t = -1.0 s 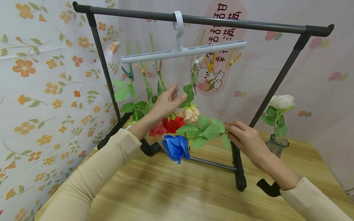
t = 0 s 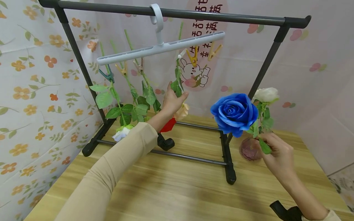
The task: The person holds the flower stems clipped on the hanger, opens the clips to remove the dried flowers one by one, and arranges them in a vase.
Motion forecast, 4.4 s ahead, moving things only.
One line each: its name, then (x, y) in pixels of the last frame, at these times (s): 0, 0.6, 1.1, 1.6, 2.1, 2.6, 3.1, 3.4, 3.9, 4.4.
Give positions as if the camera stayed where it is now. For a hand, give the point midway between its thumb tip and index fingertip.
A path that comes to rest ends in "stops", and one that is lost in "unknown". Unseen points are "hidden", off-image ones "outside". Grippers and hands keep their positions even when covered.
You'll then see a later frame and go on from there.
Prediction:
blue rose: (241, 120) (295, 100) (316, 91) (316, 96) (299, 100) (262, 106) (256, 103) (246, 101) (245, 102) (229, 96)
peach rose: (179, 91) (183, 92) (183, 95) (181, 97) (181, 98) (181, 99) (180, 99) (179, 99) stops
left hand: (180, 85) (187, 89) (185, 93) (183, 92) (184, 95) (184, 99) (185, 97) (184, 96) (184, 96) (182, 103)
right hand: (257, 140) (276, 135) (293, 124) (297, 117) (284, 125) (273, 134) (269, 132) (266, 130) (268, 129) (263, 122)

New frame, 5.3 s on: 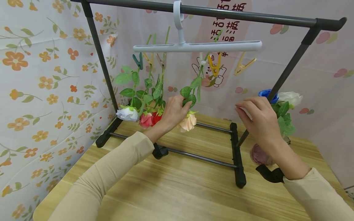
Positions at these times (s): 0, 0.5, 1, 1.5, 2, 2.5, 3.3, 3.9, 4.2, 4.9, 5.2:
peach rose: (191, 99) (189, 98) (186, 96) (183, 94) (182, 93) (182, 92) (182, 95) (183, 95) (183, 96) (184, 104) (180, 112)
white clip hanger: (183, 47) (183, 47) (183, 47) (182, 48) (183, 48) (187, 50) (188, 50) (190, 49) stops
left hand: (191, 104) (187, 105) (186, 104) (183, 101) (182, 99) (180, 99) (179, 101) (179, 103) (180, 102) (186, 102) (181, 88)
right hand: (239, 108) (210, 84) (201, 63) (202, 59) (201, 58) (197, 58) (200, 61) (206, 63) (195, 90) (196, 106) (198, 109)

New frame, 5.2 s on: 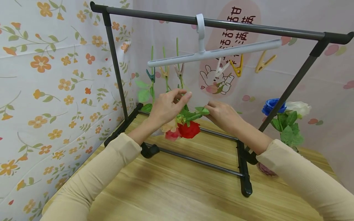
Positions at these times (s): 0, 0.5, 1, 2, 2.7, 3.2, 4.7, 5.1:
peach rose: (188, 117) (186, 123) (213, 114) (334, 111) outside (350, 122) (315, 120) (313, 119)
red rose: (188, 126) (188, 126) (186, 103) (190, 112) stops
left hand: (191, 94) (176, 85) (185, 93) (187, 96) stops
right hand: (206, 115) (212, 122) (230, 126) (314, 130) outside (344, 126) (304, 139) (302, 136)

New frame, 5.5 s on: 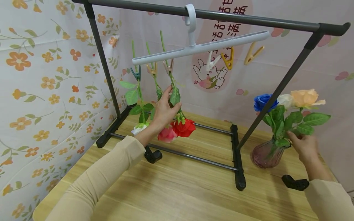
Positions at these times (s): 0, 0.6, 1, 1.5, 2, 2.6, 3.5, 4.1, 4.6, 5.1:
red rose: (179, 110) (178, 110) (177, 110) (175, 110) (172, 110) (169, 112) (165, 112) stops
left hand: (178, 93) (177, 93) (177, 93) (176, 93) (174, 94) (172, 95) (170, 96) (170, 96) (169, 96) (168, 99)
right hand: (295, 136) (306, 144) (318, 133) (262, 112) (219, 100) (184, 83) (169, 65) (166, 63) (169, 64) (171, 66)

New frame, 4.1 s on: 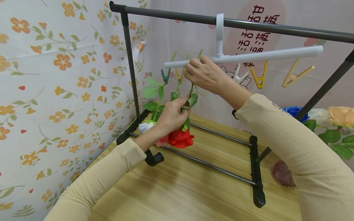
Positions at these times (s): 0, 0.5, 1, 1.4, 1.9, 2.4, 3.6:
red rose: (186, 117) (185, 115) (185, 116) (184, 117) (185, 123) (189, 133) (299, 139)
pink rose: (163, 141) (163, 141) (163, 141) (163, 141) (163, 141) (163, 141) (194, 119)
left hand: (193, 101) (192, 101) (191, 104) (190, 107) (191, 116) (199, 124) (188, 103)
right hand: (192, 69) (194, 70) (196, 71) (199, 79) (198, 111) (205, 117) (265, 141)

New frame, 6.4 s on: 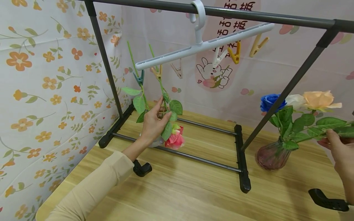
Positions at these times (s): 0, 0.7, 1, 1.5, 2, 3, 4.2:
red rose: (336, 130) (333, 119) (333, 122) (333, 122) (318, 129) stops
pink rose: (170, 120) (171, 121) (171, 121) (171, 121) (170, 122) (167, 124) (160, 124)
left hand: (168, 104) (169, 104) (169, 104) (168, 104) (168, 104) (166, 105) (161, 104)
right hand: (335, 129) (321, 128) (319, 130) (318, 132) (330, 139) (273, 108) (169, 76)

